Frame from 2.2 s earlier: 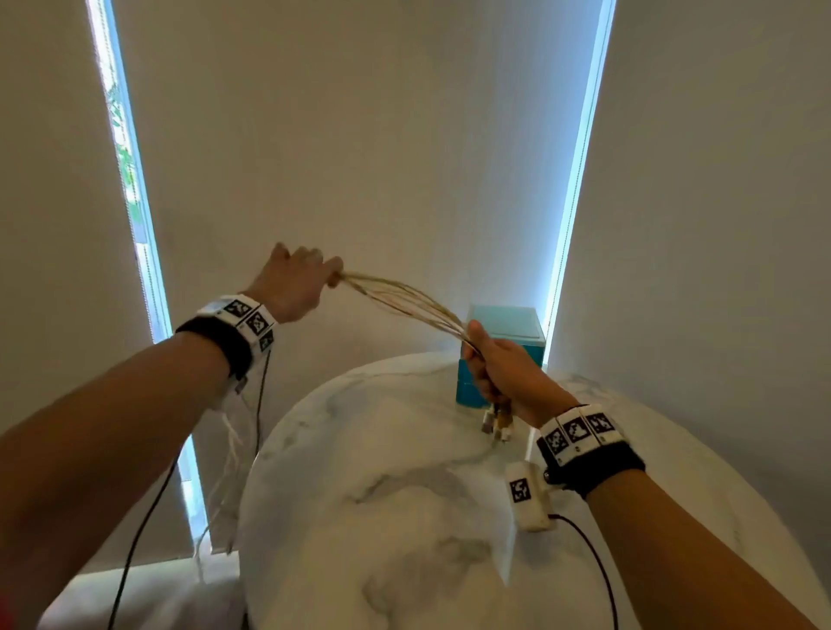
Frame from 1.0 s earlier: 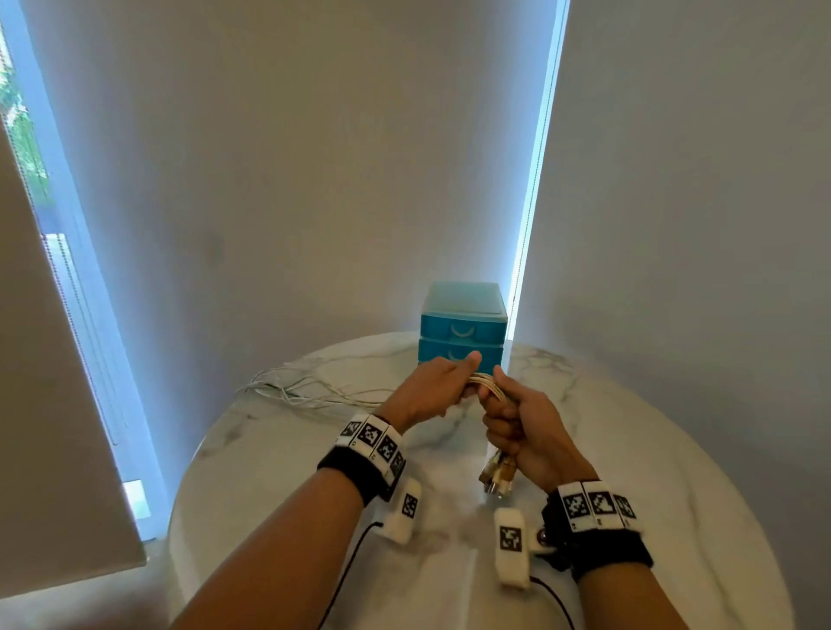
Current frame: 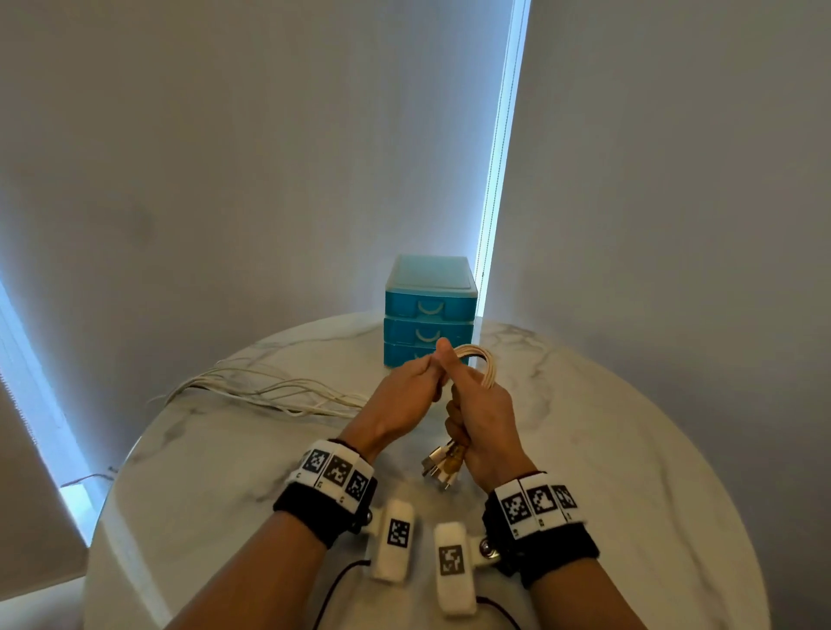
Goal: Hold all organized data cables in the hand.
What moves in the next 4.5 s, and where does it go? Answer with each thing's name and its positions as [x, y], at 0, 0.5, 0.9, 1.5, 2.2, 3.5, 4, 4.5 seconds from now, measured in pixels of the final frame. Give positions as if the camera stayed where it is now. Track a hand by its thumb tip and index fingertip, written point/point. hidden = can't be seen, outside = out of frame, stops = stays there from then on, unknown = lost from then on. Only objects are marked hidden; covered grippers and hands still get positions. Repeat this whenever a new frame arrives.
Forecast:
bundle of mostly white data cables: [470, 370] [479, 365] [468, 374] [470, 367] [457, 376] [500, 401] [509, 397] [513, 396]
left hand: [443, 345]/[449, 385] [469, 343]/[474, 307] [492, 362]/[489, 341] [487, 339]/[492, 314] [474, 342]/[478, 319] [453, 459]/[422, 437] [430, 418]/[427, 428] [488, 414]/[474, 434]
right hand: [446, 346]/[450, 384] [465, 350]/[464, 380] [445, 365]/[443, 378] [451, 349]/[449, 370] [417, 367]/[414, 400] [502, 359]/[492, 384] [528, 351]/[485, 383] [512, 350]/[479, 366]

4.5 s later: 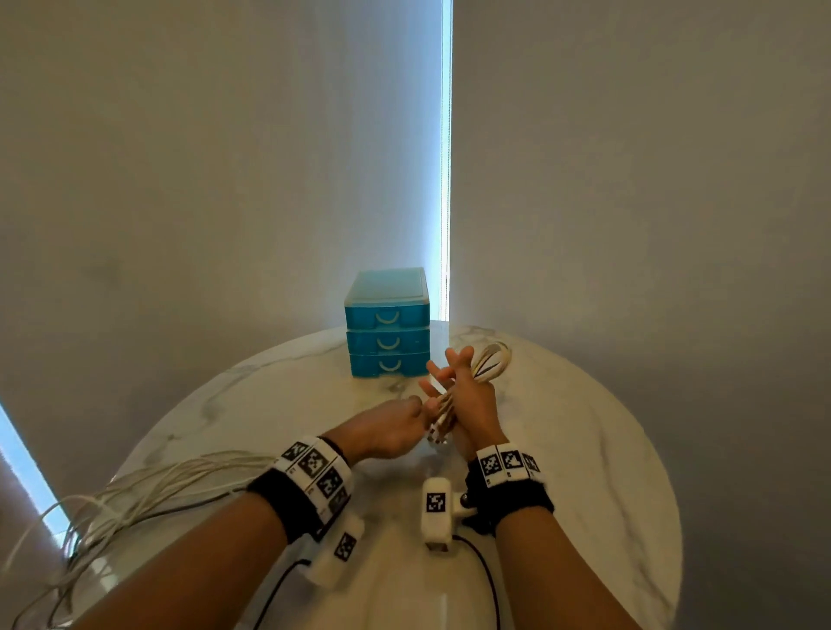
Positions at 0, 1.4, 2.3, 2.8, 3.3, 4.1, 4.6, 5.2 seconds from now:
bundle of mostly white data cables: [462, 390] [467, 384] [392, 407] [391, 426] [398, 415] [407, 405] [398, 399] [396, 395]
left hand: [439, 408]/[432, 428] [425, 422]/[404, 449] [409, 352]/[400, 380] [408, 366]/[392, 380] [391, 373]/[405, 341] [412, 360]/[414, 361] [406, 355]/[402, 354] [403, 358]/[413, 363]
right hand: [457, 349]/[432, 366] [449, 349]/[446, 373] [420, 331]/[365, 367] [360, 431]/[378, 414] [378, 431]/[393, 407] [375, 385]/[361, 395] [361, 376]/[351, 394] [343, 387]/[365, 402]

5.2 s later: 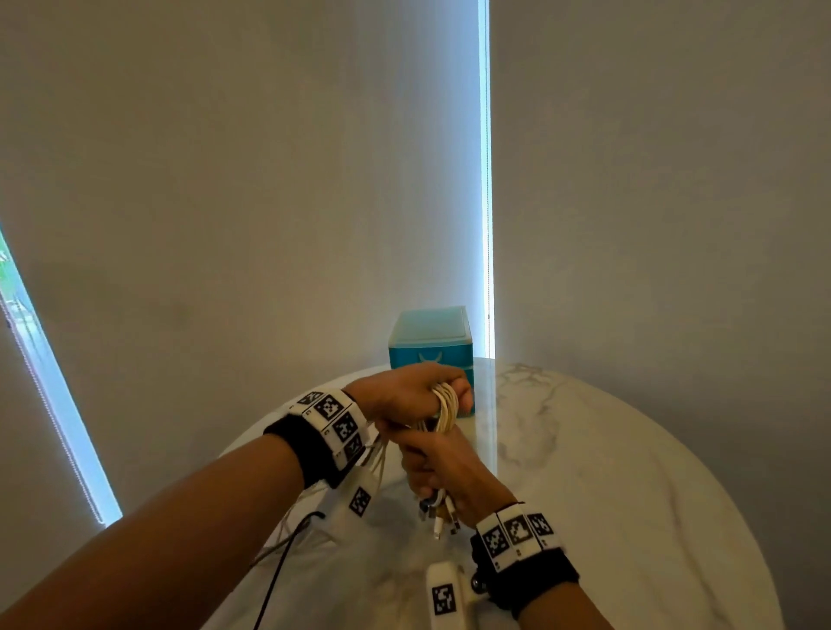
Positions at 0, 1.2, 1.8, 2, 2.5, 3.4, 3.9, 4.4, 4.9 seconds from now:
bundle of mostly white data cables: [441, 442] [429, 397] [483, 368] [494, 341] [498, 341] [536, 373] [595, 275] [544, 273] [575, 298]
left hand: [447, 402]/[458, 409] [440, 352]/[450, 336] [454, 441]/[452, 424] [407, 417]/[405, 421] [485, 391]/[469, 333] [462, 395]/[438, 417] [379, 406]/[386, 414] [422, 380]/[412, 324] [472, 330]/[488, 380]
right hand: [388, 433]/[410, 450] [389, 389]/[389, 397] [453, 343]/[443, 377] [464, 306]/[454, 340] [488, 308]/[454, 324] [524, 320]/[531, 356] [564, 234]/[585, 253] [503, 232]/[528, 255] [525, 267]/[550, 291]

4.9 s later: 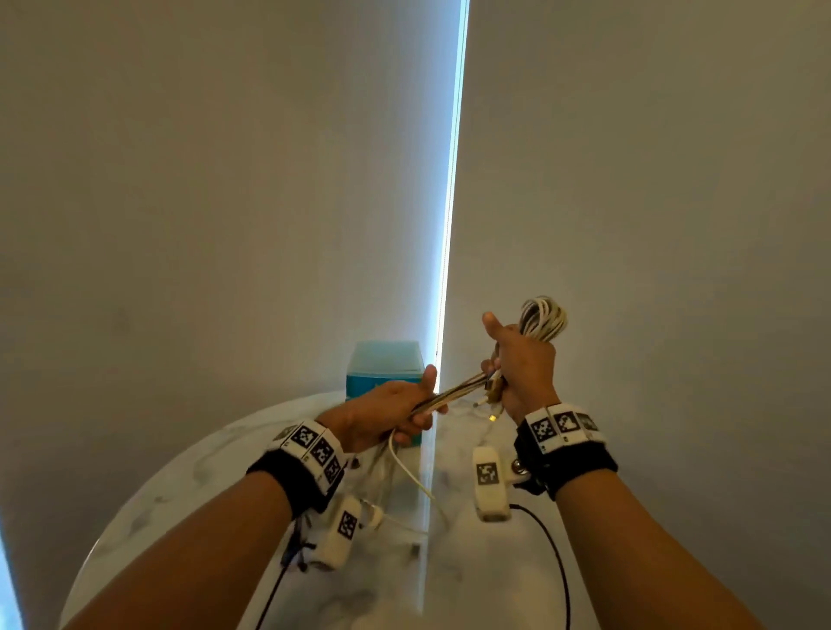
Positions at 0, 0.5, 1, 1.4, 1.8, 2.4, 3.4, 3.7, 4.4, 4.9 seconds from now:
bundle of mostly white data cables: [522, 348] [484, 378] [426, 454] [424, 477] [442, 470] [436, 463] [414, 450] [410, 469] [432, 457] [443, 460]
left hand: [436, 367]/[445, 413] [428, 400]/[402, 428] [439, 401]/[428, 418] [438, 422]/[415, 434] [428, 445]/[416, 429] [421, 431]/[450, 406] [408, 425]/[393, 413] [401, 448]/[406, 428] [413, 412]/[429, 419] [410, 418]/[419, 420]
right hand: [484, 317]/[503, 340] [444, 341]/[473, 383] [452, 367]/[403, 416] [391, 473]/[388, 469] [430, 484]/[426, 459] [411, 471]/[404, 468] [374, 460]/[384, 462] [381, 481]/[384, 484] [436, 418]/[422, 454] [451, 414]/[418, 431]

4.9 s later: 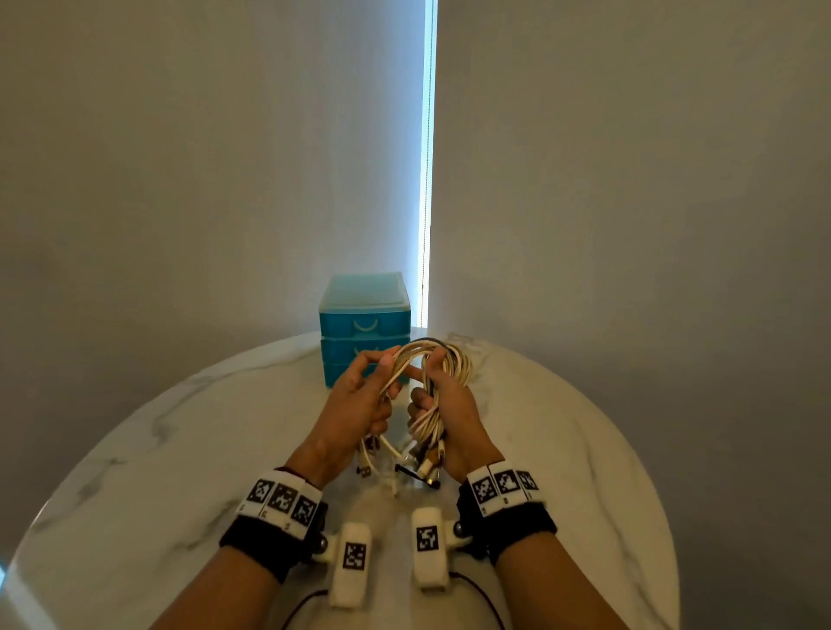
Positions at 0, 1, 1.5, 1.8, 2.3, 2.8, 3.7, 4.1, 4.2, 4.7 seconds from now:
bundle of mostly white data cables: [431, 400] [428, 404] [417, 409] [411, 414] [426, 413] [475, 391] [465, 376] [476, 375] [477, 375] [486, 372]
left hand: [390, 356]/[402, 357] [392, 369]/[406, 367] [431, 363]/[466, 342] [402, 373]/[426, 345] [435, 366]/[454, 339] [456, 411]/[452, 391] [393, 362]/[394, 413] [464, 400]/[447, 343] [464, 413]/[452, 362] [435, 389]/[438, 380]
right hand: [438, 348]/[402, 370] [408, 357]/[400, 378] [398, 396]/[396, 404] [373, 408]/[380, 407] [395, 384]/[391, 394] [478, 341]/[460, 361] [438, 359]/[440, 351] [448, 352]/[445, 337] [449, 350]/[451, 337] [469, 357]/[462, 339]

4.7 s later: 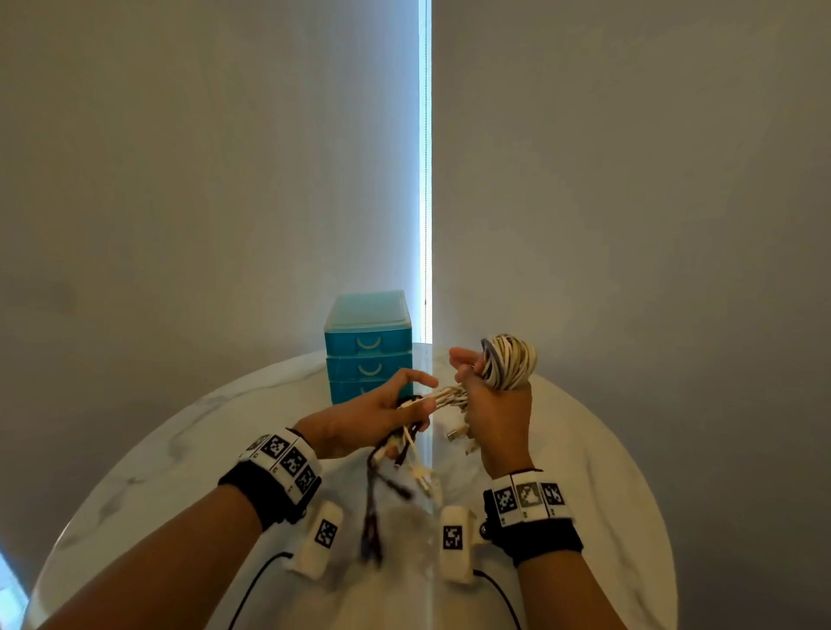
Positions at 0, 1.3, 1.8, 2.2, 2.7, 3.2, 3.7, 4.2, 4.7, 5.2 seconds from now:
bundle of mostly white data cables: [483, 384] [405, 416] [456, 401] [450, 404] [445, 415] [443, 419] [449, 416] [455, 413] [448, 413] [445, 415]
left hand: [435, 402]/[438, 393] [383, 412]/[395, 440] [394, 378]/[406, 357] [442, 379]/[437, 369] [439, 394]/[410, 382] [455, 408]/[468, 352] [447, 362]/[432, 348] [430, 374]/[442, 360] [426, 386]/[443, 361] [446, 388]/[452, 330]
right hand: [467, 370]/[459, 353] [389, 446]/[393, 398] [420, 408]/[423, 405] unknown

